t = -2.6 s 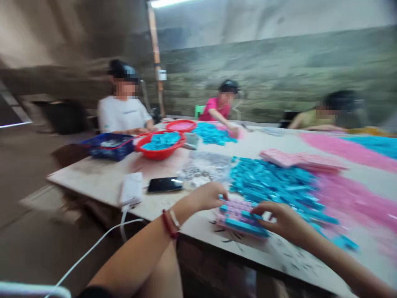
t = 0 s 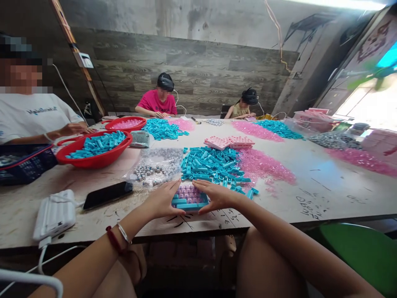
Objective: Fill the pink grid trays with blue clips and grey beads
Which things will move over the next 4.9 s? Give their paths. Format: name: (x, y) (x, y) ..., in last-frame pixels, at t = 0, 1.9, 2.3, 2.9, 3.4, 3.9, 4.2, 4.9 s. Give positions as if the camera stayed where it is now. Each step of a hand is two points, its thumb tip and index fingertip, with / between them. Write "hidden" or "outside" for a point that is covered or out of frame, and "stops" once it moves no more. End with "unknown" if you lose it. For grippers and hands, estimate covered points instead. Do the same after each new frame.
pink grid tray with open slots: (218, 142) (218, 142) (218, 142) (218, 143) (187, 186) (180, 212) (192, 205) (185, 206)
right hand: (200, 215)/(192, 184) (259, 178)/(254, 176) (229, 165)/(230, 159) (222, 144)/(221, 143) (197, 205)/(187, 201) (201, 191)/(197, 181) (200, 203)/(196, 187) (239, 171)/(236, 166)

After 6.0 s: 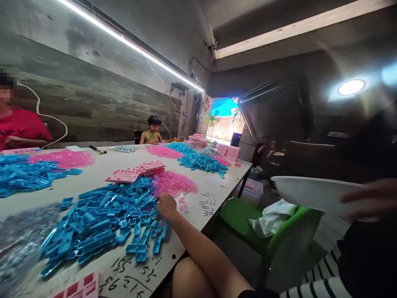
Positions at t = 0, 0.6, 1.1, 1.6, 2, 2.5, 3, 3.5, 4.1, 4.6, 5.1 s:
pink grid tray with open slots: (78, 290) (78, 290) (78, 290) outside outside outside outside outside outside outside outside
right hand: (161, 204)/(157, 201) (161, 201)/(158, 197) (136, 204)/(132, 202) outside outside outside outside outside outside outside outside

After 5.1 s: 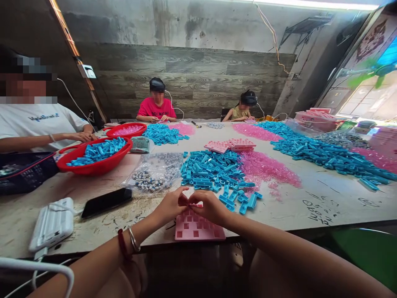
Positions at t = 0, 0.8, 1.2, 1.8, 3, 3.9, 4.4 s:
left hand: (188, 208)/(191, 192) (190, 205)/(193, 194) (190, 206)/(195, 195) (189, 208)/(191, 201) (114, 207)/(113, 184) (114, 207)/(114, 185) (145, 183)/(154, 181)
right hand: (193, 206)/(189, 207) (190, 209)/(188, 210) (188, 209)/(189, 210) (190, 208)/(187, 211) (247, 178)/(247, 175) (253, 172)/(251, 167) (250, 173)/(249, 170)

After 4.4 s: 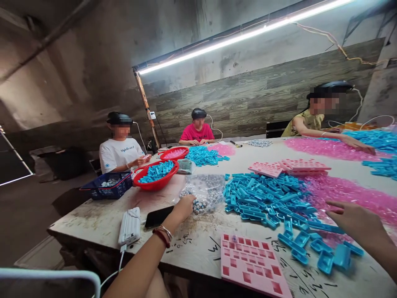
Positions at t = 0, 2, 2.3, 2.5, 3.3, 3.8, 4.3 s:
left hand: (191, 203)/(199, 201) (201, 203)/(208, 203) (218, 213)/(227, 209) (239, 232)/(249, 224) (243, 240)/(249, 245) (241, 240)/(248, 247) (240, 243)/(245, 220)
right hand: (329, 209)/(326, 204) (330, 207)/(328, 205) (338, 205)/(329, 202) (329, 197)/(327, 195) (260, 244)/(254, 243) (266, 253)/(253, 245) (261, 247)/(256, 246)

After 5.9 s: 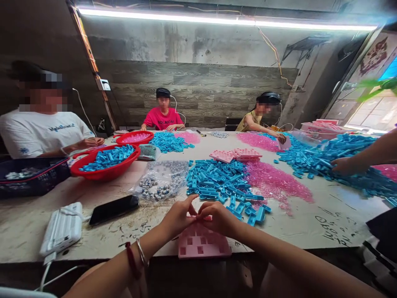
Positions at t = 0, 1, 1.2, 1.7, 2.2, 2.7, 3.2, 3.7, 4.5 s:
pink grid tray with open slots: (203, 238) (204, 237) (203, 238) (193, 228) (193, 228) (193, 228) (195, 230) (194, 231) (193, 233)
left hand: (198, 219)/(201, 197) (199, 216)/(204, 204) (198, 216)/(203, 204) (161, 187)/(166, 186) (159, 190)/(162, 190) (165, 188)/(168, 188) (198, 210)/(204, 206) (196, 212)/(197, 215) (190, 216)/(197, 212)
right hand: (199, 221)/(197, 224) (199, 219)/(198, 222) (200, 217)/(199, 220) (256, 190)/(253, 189) (255, 188)/(254, 186) (220, 195)/(217, 193) (211, 214)/(205, 213) (212, 217)/(204, 215) (201, 215)/(194, 213)

